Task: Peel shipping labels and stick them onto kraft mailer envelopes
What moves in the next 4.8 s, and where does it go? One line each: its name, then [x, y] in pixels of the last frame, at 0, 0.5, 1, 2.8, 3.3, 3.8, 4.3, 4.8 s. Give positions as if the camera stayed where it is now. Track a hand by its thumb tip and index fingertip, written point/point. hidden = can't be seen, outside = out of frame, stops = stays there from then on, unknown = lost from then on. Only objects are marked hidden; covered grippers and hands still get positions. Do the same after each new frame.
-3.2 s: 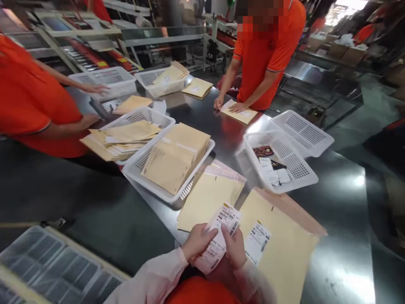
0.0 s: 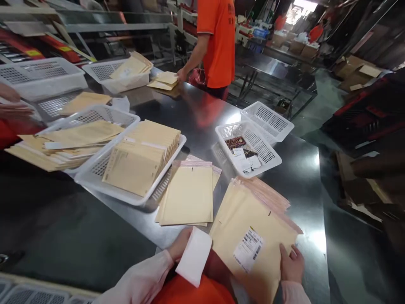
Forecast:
strip of white shipping labels: hidden [184, 236] [176, 231] [174, 248] [169, 230] [167, 228] [164, 226] [179, 221]
kraft mailer envelope: [256, 239] [240, 212] [240, 212] [240, 212] [240, 212] [240, 212] [240, 212] hidden
kraft mailer envelope: [189, 193] [189, 193] [189, 193] [189, 193] [189, 193] [189, 193] [201, 175] [239, 224]
single white shipping label: hidden hidden hidden hidden hidden [177, 195] [191, 178] [232, 239]
right hand: [281, 242]/[291, 244] [184, 223]/[187, 214] [179, 211]/[181, 211] [176, 234]/[184, 214] [172, 211]/[175, 213] [187, 181]/[199, 170] [218, 169]/[225, 168] [229, 213]/[249, 204]

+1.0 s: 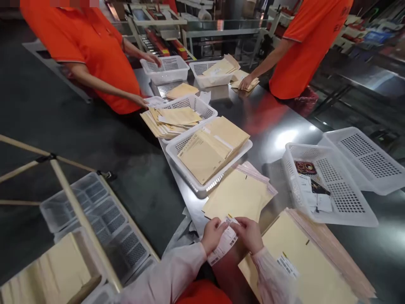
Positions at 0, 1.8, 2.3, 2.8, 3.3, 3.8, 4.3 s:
strip of white shipping labels: [223, 241] [221, 261] [218, 236] [215, 232] [213, 228] [227, 232] [217, 236]
kraft mailer envelope: [237, 197] [237, 197] [237, 197] [237, 197] [263, 196] [304, 289] [304, 266]
single white shipping label: hidden hidden hidden [227, 201] [252, 195] [289, 301] [293, 282]
right hand: [231, 222]/[230, 222] [228, 249]/[234, 228] [226, 219]/[226, 221] [238, 191]/[252, 185] [287, 200]/[293, 201] [290, 263]/[315, 265] [224, 225]/[225, 220]

